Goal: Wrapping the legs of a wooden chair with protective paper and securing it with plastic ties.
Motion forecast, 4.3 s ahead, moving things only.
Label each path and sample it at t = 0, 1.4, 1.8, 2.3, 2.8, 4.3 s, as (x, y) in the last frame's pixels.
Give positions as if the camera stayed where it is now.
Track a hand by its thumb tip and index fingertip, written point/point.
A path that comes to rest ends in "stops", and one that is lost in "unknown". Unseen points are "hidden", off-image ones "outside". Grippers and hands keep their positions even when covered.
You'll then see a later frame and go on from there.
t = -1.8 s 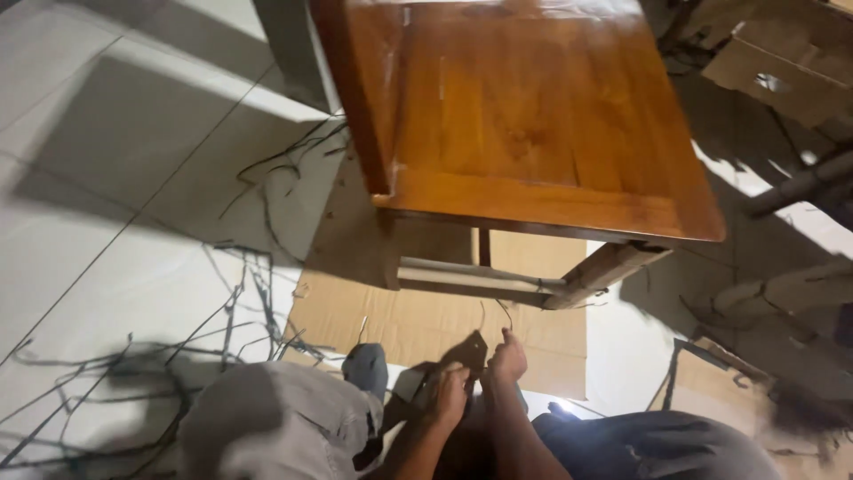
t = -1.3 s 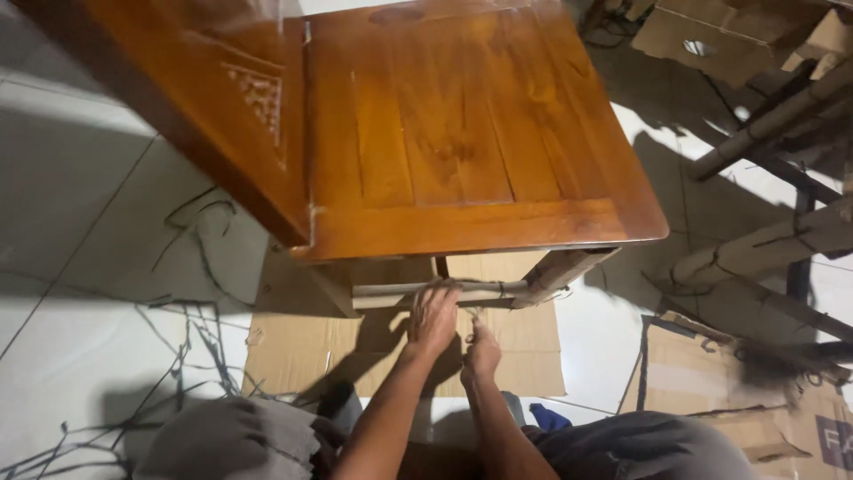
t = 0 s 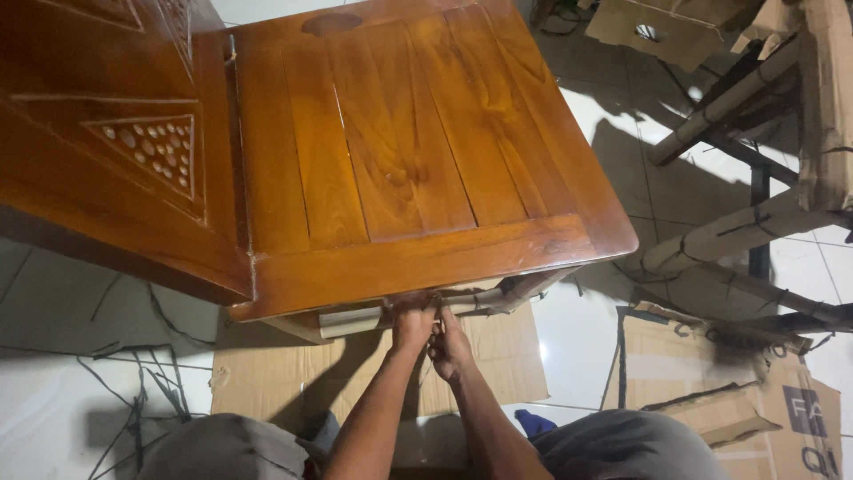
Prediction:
black plastic tie: (436, 320) (443, 315) (445, 314) (449, 308) (453, 311) (442, 310)
left hand: (436, 290)/(433, 304) (446, 304)/(445, 299) (443, 306)/(436, 306) (443, 316)/(440, 308) (461, 310)/(448, 308) (440, 295)/(435, 296)
right hand: (444, 301)/(442, 315) (444, 324)/(446, 329) (441, 321)/(445, 318) (454, 316)/(453, 313) (456, 316)/(459, 312) (449, 318)/(449, 323)

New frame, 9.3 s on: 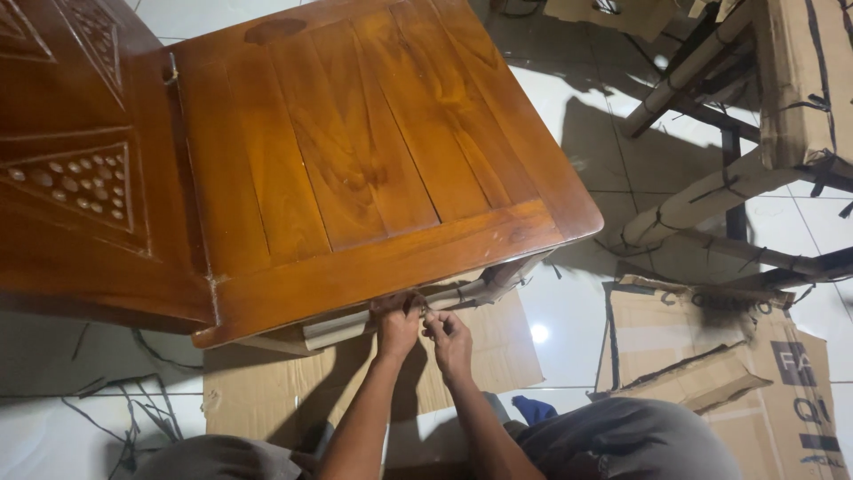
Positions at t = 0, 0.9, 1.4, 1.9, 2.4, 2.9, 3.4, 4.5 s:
left hand: (422, 294)/(418, 299) (422, 295)/(416, 309) (428, 299)/(426, 294) (424, 297)/(419, 294) (407, 314)/(414, 290) (389, 323)/(383, 305) (320, 387)/(315, 374) (217, 455)/(199, 441)
right hand: (428, 316)/(428, 320) (434, 320)/(432, 327) (428, 334)/(427, 336) (415, 342)/(415, 343) (406, 345)/(403, 347) (411, 368)/(412, 375) (355, 389)/(362, 393) (283, 442)/(293, 437)

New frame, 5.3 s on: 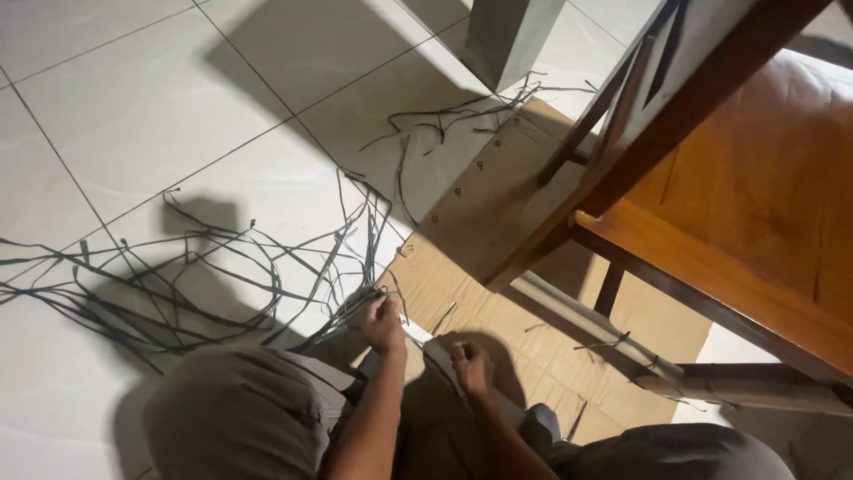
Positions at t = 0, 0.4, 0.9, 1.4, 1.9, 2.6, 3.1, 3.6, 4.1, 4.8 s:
black plastic tie: (397, 297) (390, 325) (411, 314) (473, 316) (532, 345) (563, 364) (561, 348) (549, 350) (562, 330) (583, 318)
left hand: (389, 301)/(385, 297) (371, 320)/(366, 314) (420, 301)/(401, 288) (459, 338)/(468, 333) (496, 365)/(504, 367) (569, 314)/(581, 304) (569, 323)/(574, 314) (574, 310)/(572, 303) (567, 312)/(564, 308) (580, 318)/(580, 313)
right hand: (458, 347)/(456, 347) (462, 350)/(458, 350) (466, 354)/(464, 354) (485, 318)/(479, 313) (538, 340)/(539, 344) (566, 371)/(557, 375) (577, 334)/(572, 337) (581, 324)/(577, 332) (575, 324)/(563, 332) (592, 310)/(583, 314)

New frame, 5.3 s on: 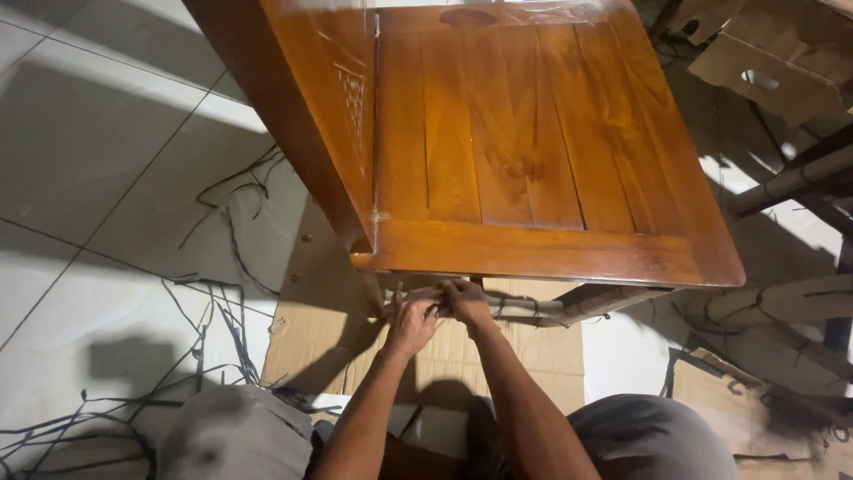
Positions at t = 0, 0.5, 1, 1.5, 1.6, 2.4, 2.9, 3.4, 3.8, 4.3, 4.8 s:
left hand: (438, 305)/(440, 310) (436, 294)/(440, 292) (430, 302)/(431, 302) (438, 292)/(436, 297) (445, 316)/(434, 291) (438, 304)/(435, 301) (440, 316)/(441, 308) stops
right hand: (438, 283)/(439, 288) (480, 305)/(467, 314) (441, 330)/(446, 316) (438, 323)/(436, 330) (437, 320)/(435, 327) (442, 334)/(442, 338) (438, 321)/(439, 318) (446, 318)/(448, 317) (447, 319)/(450, 322) (445, 324)/(442, 326) (442, 325)/(443, 322)

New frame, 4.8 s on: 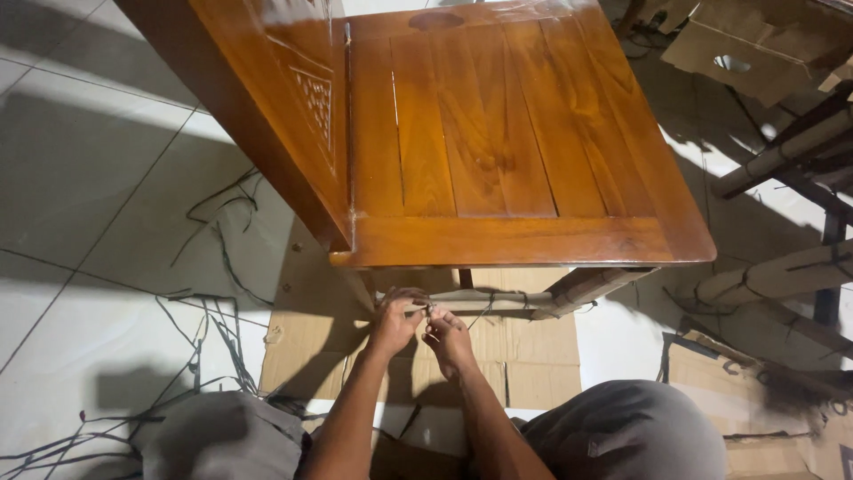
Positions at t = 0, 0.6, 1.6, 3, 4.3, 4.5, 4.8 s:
left hand: (425, 313)/(428, 305) (425, 312)/(431, 309) (423, 310)/(424, 307) (417, 294)/(415, 296) (428, 303)/(424, 302) stops

